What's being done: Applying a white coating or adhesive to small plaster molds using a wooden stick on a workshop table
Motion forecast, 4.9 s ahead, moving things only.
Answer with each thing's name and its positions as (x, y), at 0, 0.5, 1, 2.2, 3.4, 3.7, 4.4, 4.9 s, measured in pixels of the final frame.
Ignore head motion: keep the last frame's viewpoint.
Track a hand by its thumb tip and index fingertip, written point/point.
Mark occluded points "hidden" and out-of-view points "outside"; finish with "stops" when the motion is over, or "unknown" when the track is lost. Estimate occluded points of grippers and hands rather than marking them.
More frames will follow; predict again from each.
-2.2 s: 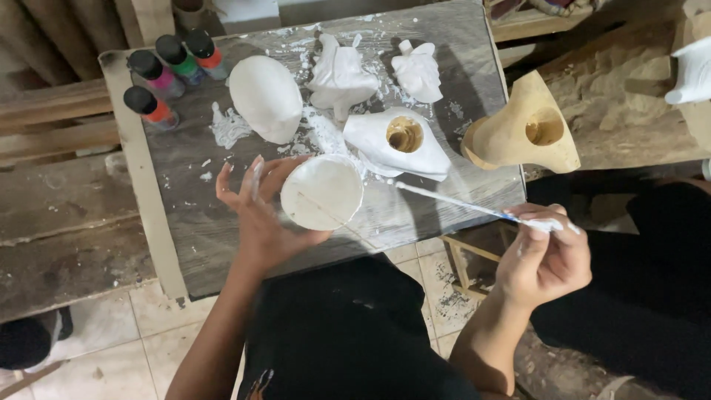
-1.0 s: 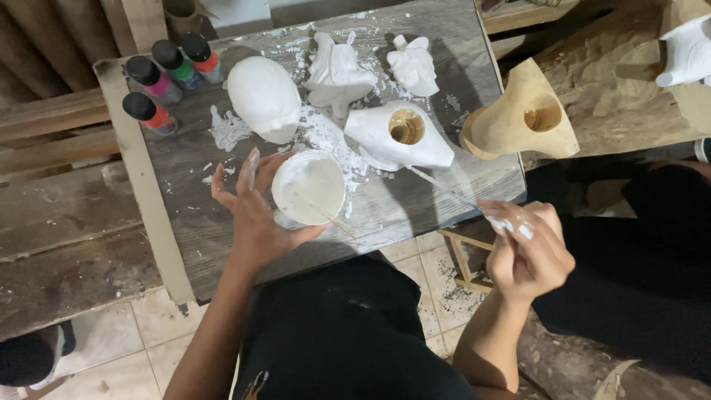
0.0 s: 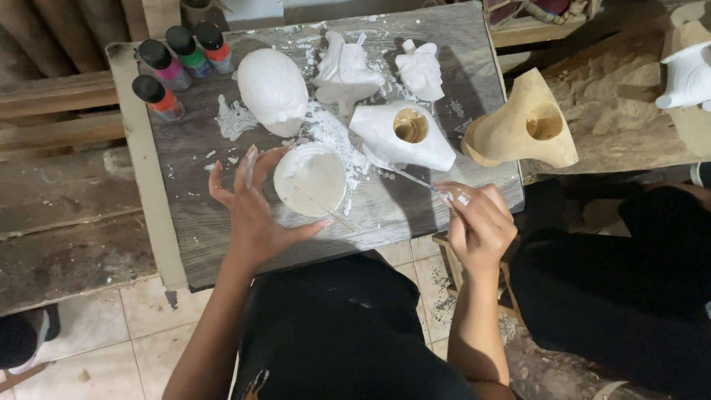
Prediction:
white plastic paint cup: (310, 180) (310, 180) (310, 180) (310, 180) (310, 180) (310, 180) (312, 183) (343, 198)
thin paint-covered blue paintbrush: (424, 184) (457, 192) (420, 183) (443, 192) (470, 201) (457, 199) (454, 207) (375, 198)
left hand: (330, 220)/(253, 151) (330, 223)/(256, 160) (329, 221)/(250, 153) (327, 218)/(251, 153) (324, 222)/(282, 152) (323, 218)/(260, 147) (327, 213)/(277, 144) (359, 215)/(316, 192)
right hand: (464, 197)/(444, 196) (507, 220)/(488, 219) (461, 200)/(446, 199) (490, 215)/(468, 214) (516, 230)/(509, 229) (500, 230)/(492, 228) (494, 236)/(488, 237) (409, 216)/(388, 214)

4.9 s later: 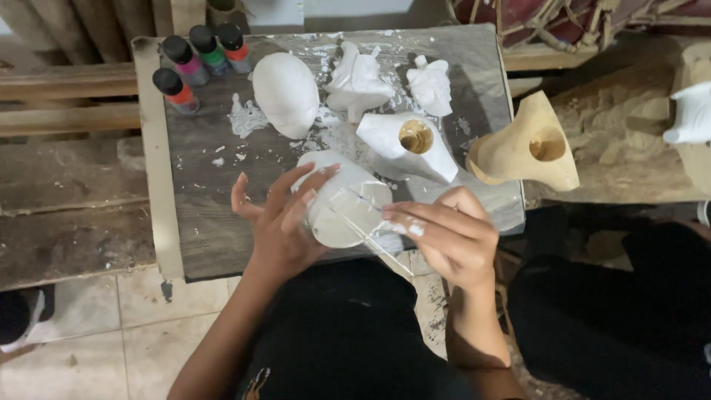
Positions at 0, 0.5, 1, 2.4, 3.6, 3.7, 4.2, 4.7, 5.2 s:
white plastic paint cup: (342, 202) (371, 202) (339, 198) (307, 163) stops
thin paint-covered blue paintbrush: (372, 204) (383, 205) (450, 173) (430, 127) (411, 147) (419, 154) (451, 166) (448, 172) (465, 188)
left hand: (357, 221)/(316, 194) (386, 216)/(347, 199) (362, 220)/(303, 173) (331, 210)/(245, 137) (336, 224)/(263, 158) (338, 222)/(266, 154) (342, 220)/(290, 153) (342, 219)/(285, 151) (333, 207)/(274, 135)
right hand: (404, 225)/(384, 221) (406, 218)/(388, 215) (508, 167)/(502, 166) (484, 119)/(476, 124) (458, 147)/(441, 147) (469, 162)/(453, 157) (502, 175)/(488, 170) (498, 182)/(481, 178) (515, 203)/(504, 199)

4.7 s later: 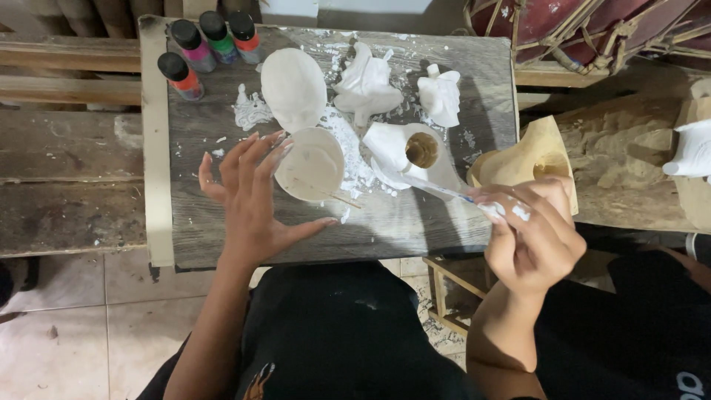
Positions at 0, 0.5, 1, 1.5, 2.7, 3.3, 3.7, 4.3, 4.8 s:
white plastic paint cup: (310, 164) (310, 164) (319, 185) (309, 198) (316, 181) (311, 175) stops
thin paint-covered blue paintbrush: (451, 192) (467, 209) (388, 197) (320, 204) (458, 162) (458, 141) (432, 150) (424, 158) (453, 155)
left hand: (339, 223)/(287, 151) (331, 210)/(278, 133) (327, 222)/(307, 153) (339, 228)/(272, 190) (333, 222)/(299, 152) (331, 215)/(294, 145) (342, 217)/(299, 136) (340, 212)/(265, 135) (339, 215)/(265, 142)
right hand: (500, 209)/(483, 201) (515, 230)/(504, 224) (431, 210)/(421, 211) (340, 216)/(328, 215) (522, 179)/(519, 178) (502, 154)/(500, 151) (481, 160)/(473, 160) (469, 168)/(453, 169) (502, 175)/(495, 183)

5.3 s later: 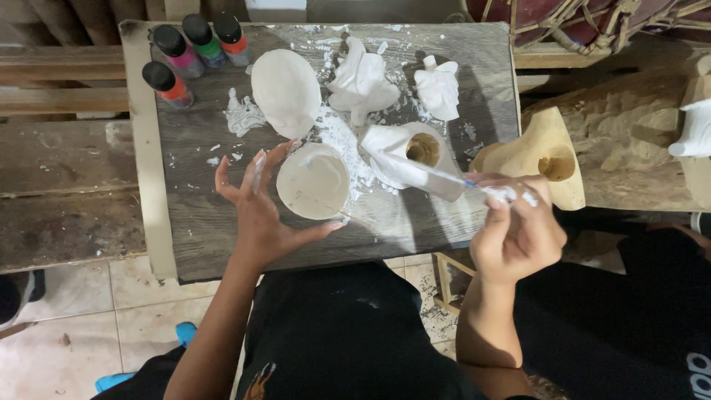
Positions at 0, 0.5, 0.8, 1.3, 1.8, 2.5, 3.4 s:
white plastic paint cup: (312, 181) (314, 183) (341, 213) (367, 233) (351, 217) (326, 186) (339, 194)
thin paint-covered blue paintbrush: (447, 177) (479, 199) (409, 224) (373, 247) (512, 216) (521, 232) (535, 232)
left hand: (339, 224)/(259, 154) (330, 219)/(260, 159) (353, 248)/(321, 184) (369, 263)/(324, 235) (361, 247)/(290, 194) (345, 221)/(270, 170) (392, 240)/(327, 202)
right hand: (497, 194)/(487, 188) (526, 213)/(527, 206) (435, 233)/(421, 233) (390, 257)/(372, 245) (583, 230)/(585, 225) (585, 251)/(570, 251) (600, 266)/(579, 251)

